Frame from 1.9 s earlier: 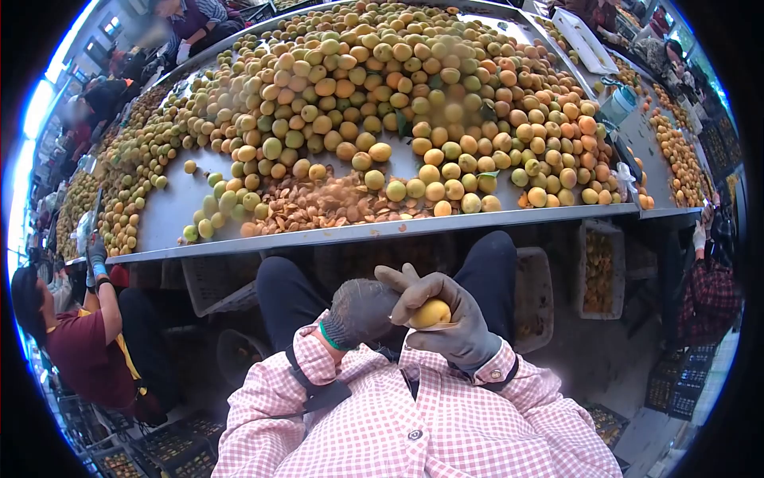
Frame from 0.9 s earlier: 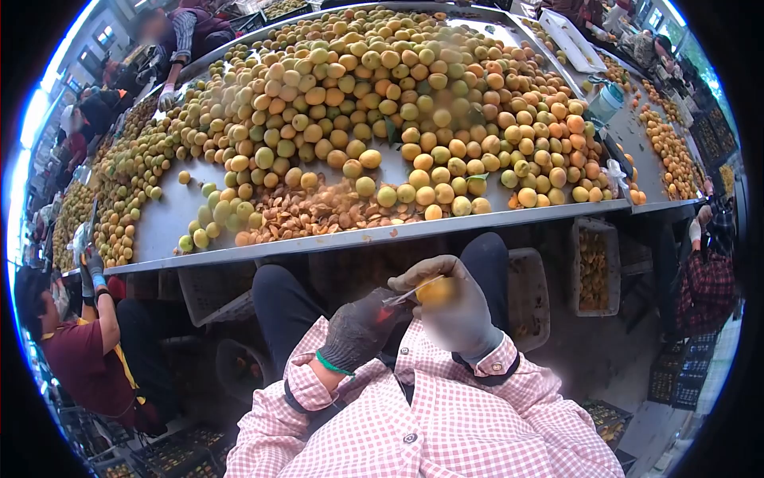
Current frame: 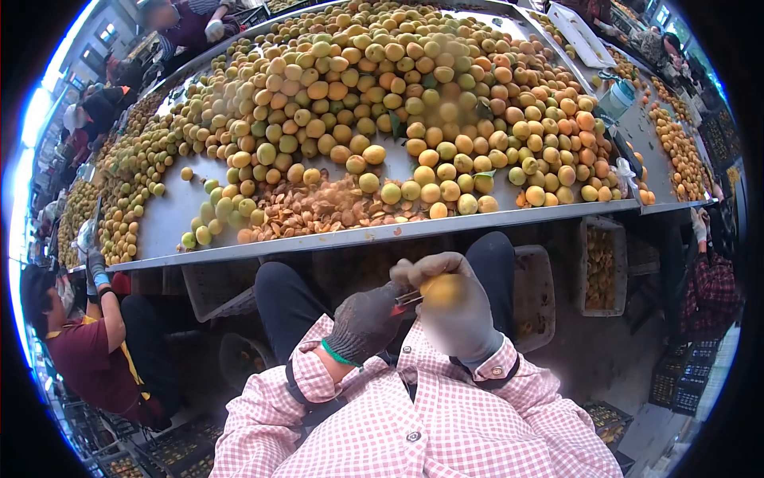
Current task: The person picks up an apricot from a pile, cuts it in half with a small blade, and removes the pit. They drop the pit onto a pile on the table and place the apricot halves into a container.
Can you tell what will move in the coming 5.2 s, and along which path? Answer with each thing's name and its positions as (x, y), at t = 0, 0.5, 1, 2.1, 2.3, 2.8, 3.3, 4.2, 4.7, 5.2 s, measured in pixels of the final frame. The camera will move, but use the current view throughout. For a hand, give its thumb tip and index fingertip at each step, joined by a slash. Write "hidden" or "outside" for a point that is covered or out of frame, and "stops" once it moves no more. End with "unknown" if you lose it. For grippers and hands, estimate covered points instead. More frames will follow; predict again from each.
red-handled curved knife: (406, 300) (402, 287) (363, 277) (436, 304) (426, 296) (431, 290) (369, 208) (343, 235) (315, 257) (318, 247)
yellow-orange apricot: (442, 290) (438, 271) (443, 266) (437, 294) (439, 289) (431, 279) (429, 237) (413, 293) (394, 343) (400, 333)
left hand: (409, 308)/(404, 295) (415, 308)/(406, 285) (389, 298)/(388, 283) (443, 320)/(447, 265) (443, 319)/(451, 261) (446, 295)/(460, 248) (381, 236)/(412, 234) (365, 258)/(367, 247) (356, 277)/(379, 277) (339, 250)/(373, 254)
right hand: (419, 310)/(425, 266) (452, 284)/(416, 250) (451, 262)/(430, 248) (420, 296)/(428, 258) (418, 282)/(436, 252) (402, 278)/(426, 252) (447, 214)/(430, 225) (413, 278)/(397, 279) (387, 315)/(369, 332) (402, 298)/(379, 323)

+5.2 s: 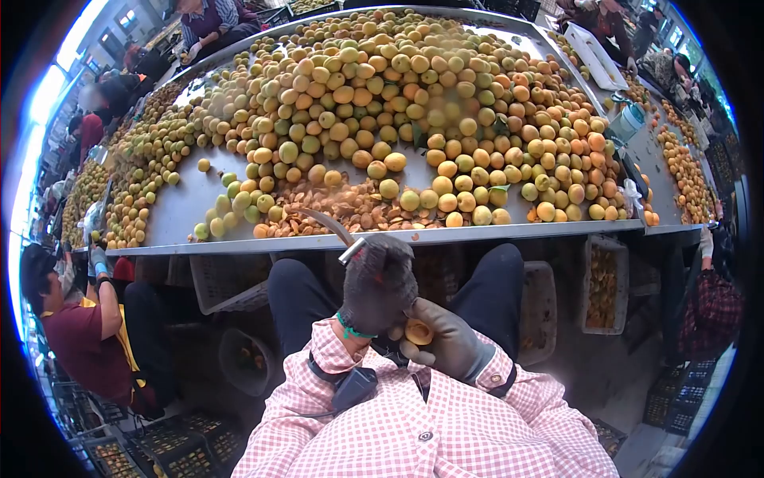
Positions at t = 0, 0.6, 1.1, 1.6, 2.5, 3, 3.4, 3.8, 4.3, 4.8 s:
red-handled curved knife: (347, 243) (359, 260) (389, 261) (390, 271) (346, 243) (275, 268) (284, 253) (332, 251) (425, 284) (422, 299)
yellow-orange apricot: (419, 331) (426, 328) (422, 338) (428, 329) (417, 298) hidden hidden hidden hidden hidden
yellow-green apricot: (381, 151) (381, 151) (381, 151) (381, 151) (381, 151) (381, 151) (391, 153) (398, 227) (443, 282) (442, 303)
left hand: (368, 247)/(400, 254) (414, 290)/(410, 271) (431, 297)/(432, 284) (429, 284)/(441, 286) (334, 216)/(354, 237) (254, 242)/(268, 252) (288, 235)/(301, 251) (359, 254)/(358, 252) (412, 315)/(424, 304) (403, 321)/(403, 301)
right hand: (423, 298)/(399, 321) (433, 295)/(416, 311) (420, 307)/(410, 312) (426, 298)/(415, 305) (418, 287)/(407, 280) (396, 256)/(390, 251) (393, 165)/(388, 153) (404, 213)/(390, 204) (439, 266)/(428, 263) (441, 316)/(429, 283)

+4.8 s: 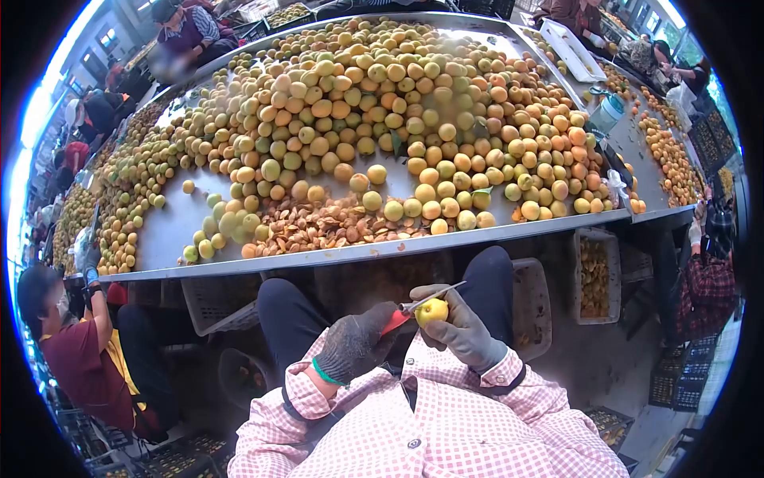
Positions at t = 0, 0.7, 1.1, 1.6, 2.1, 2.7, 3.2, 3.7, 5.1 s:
red-handled curved knife: (412, 308) (398, 322) (403, 318) (417, 286) (414, 314) (408, 331) (407, 329) (373, 306) (405, 331)
yellow-green apricot: (431, 312) (412, 323) (417, 320) (434, 293) (451, 299) (442, 313) (438, 311) (452, 288) (445, 312)
left hand: (395, 331)/(393, 312) (391, 351)/(390, 328) (396, 334)/(395, 319) (417, 313)/(416, 283) (414, 340)/(410, 311) (401, 343)/(408, 315) (417, 333)/(413, 315) (391, 333)/(394, 318) (403, 344)/(404, 319)
right hand: (430, 325)/(417, 293) (406, 341)/(397, 308) (407, 333)/(404, 312) (416, 309)/(428, 276) (441, 318)/(442, 277) (434, 338)/(436, 296) (416, 333)/(416, 297) (460, 304)/(446, 263) (425, 340)/(429, 305)

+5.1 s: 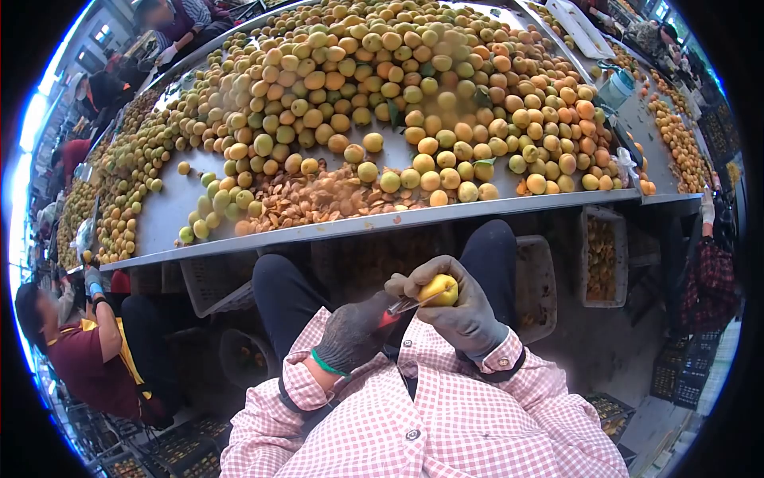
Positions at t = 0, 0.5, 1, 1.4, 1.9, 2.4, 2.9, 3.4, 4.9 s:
red-handled curved knife: (399, 310) (412, 282) (417, 282) (412, 281) (363, 259) (417, 273) (436, 286) (359, 231) (333, 223)
yellow-green apricot: (438, 290) (443, 264) (441, 263) (430, 263) (441, 266) (429, 287) (432, 287) (421, 258) (390, 321)
left hand: (397, 324)/(398, 297) (416, 304)/(409, 278) (425, 307)/(420, 284) (423, 305)/(411, 281) (387, 284)/(388, 275) (428, 306)/(415, 260) (437, 301)/(442, 267) (417, 273)/(409, 240) (369, 245)/(386, 246)
right hand: (417, 321)/(421, 283) (424, 282)/(426, 246) (452, 277)/(422, 241) (444, 271)/(412, 240) (453, 243)/(428, 242) (417, 279)/(412, 263) (410, 278)/(417, 268) (434, 227)/(418, 239) (389, 301)/(369, 301)

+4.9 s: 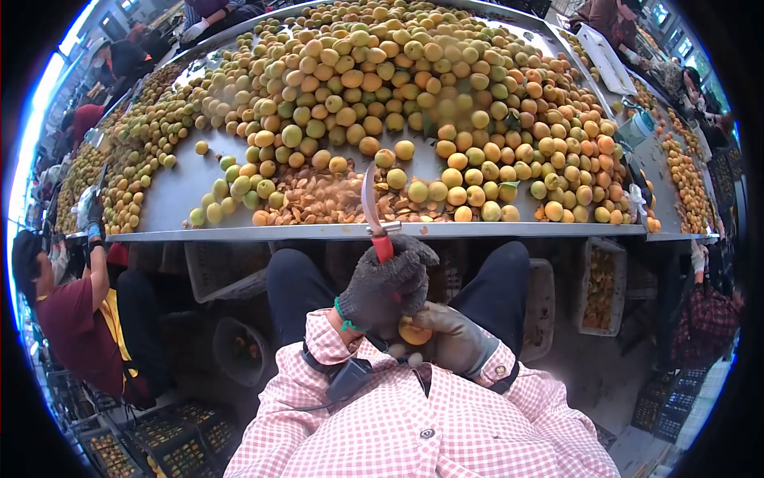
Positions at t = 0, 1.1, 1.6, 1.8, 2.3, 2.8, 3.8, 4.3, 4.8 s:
red-handled curved knife: (377, 228) (375, 237) (372, 242) (384, 232) (365, 241) (374, 240) (380, 253) (391, 250) (389, 244)
yellow-green apricot: (415, 330) (432, 330) (430, 335) (434, 326) (432, 321) (435, 319) (438, 318) (440, 325) (450, 326)
left hand: (412, 254)/(425, 257) (392, 242)/(421, 248) (388, 242)/(413, 251) (393, 235)/(422, 234) (391, 241)/(412, 253) (400, 241)/(418, 253) (422, 259)/(429, 268) (435, 268)/(444, 267) (419, 243)/(431, 261)
right hand: (418, 310)/(395, 308) (431, 307)/(418, 309) (434, 305)/(414, 311) (433, 299)/(418, 303) (448, 294)/(423, 302) (450, 290)/(432, 298) (427, 320)/(432, 296) (437, 326)/(433, 301) (430, 335)/(436, 308)

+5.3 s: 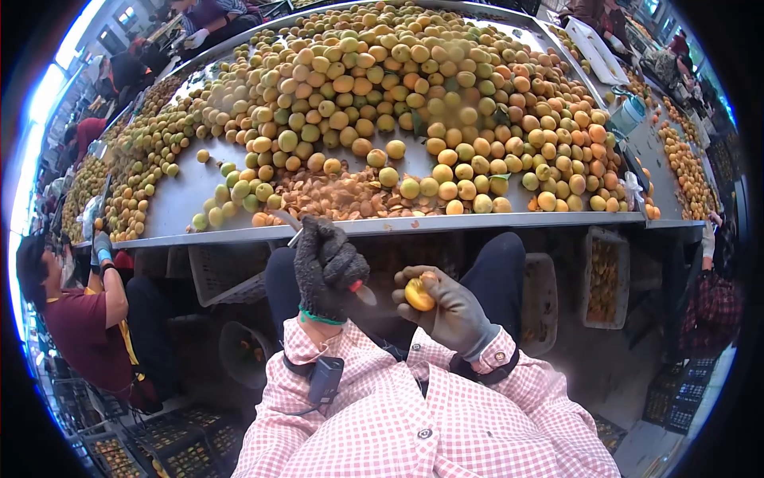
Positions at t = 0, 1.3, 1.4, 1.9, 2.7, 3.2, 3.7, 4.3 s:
red-handled curved knife: (310, 243) (308, 249) (307, 246) (324, 246) (368, 256) (407, 263) (432, 281) (423, 302)
yellow apricot: hidden hidden hidden (379, 167) (413, 277) (469, 277) (453, 292) (450, 298)
left hand: (306, 220)/(322, 233) (324, 242)/(333, 251) (326, 240)/(335, 248) (344, 243)/(351, 252) (457, 233)/(458, 229) (414, 293)/(409, 279) (422, 304)/(414, 282) (428, 336)/(427, 314)
right hand: (438, 262)/(410, 273) (343, 140)/(334, 118) (343, 145)/(335, 124) (376, 175)/(372, 159) (400, 258)/(395, 259) (487, 279)/(463, 253) (433, 297)/(435, 269) (429, 320)/(432, 281)

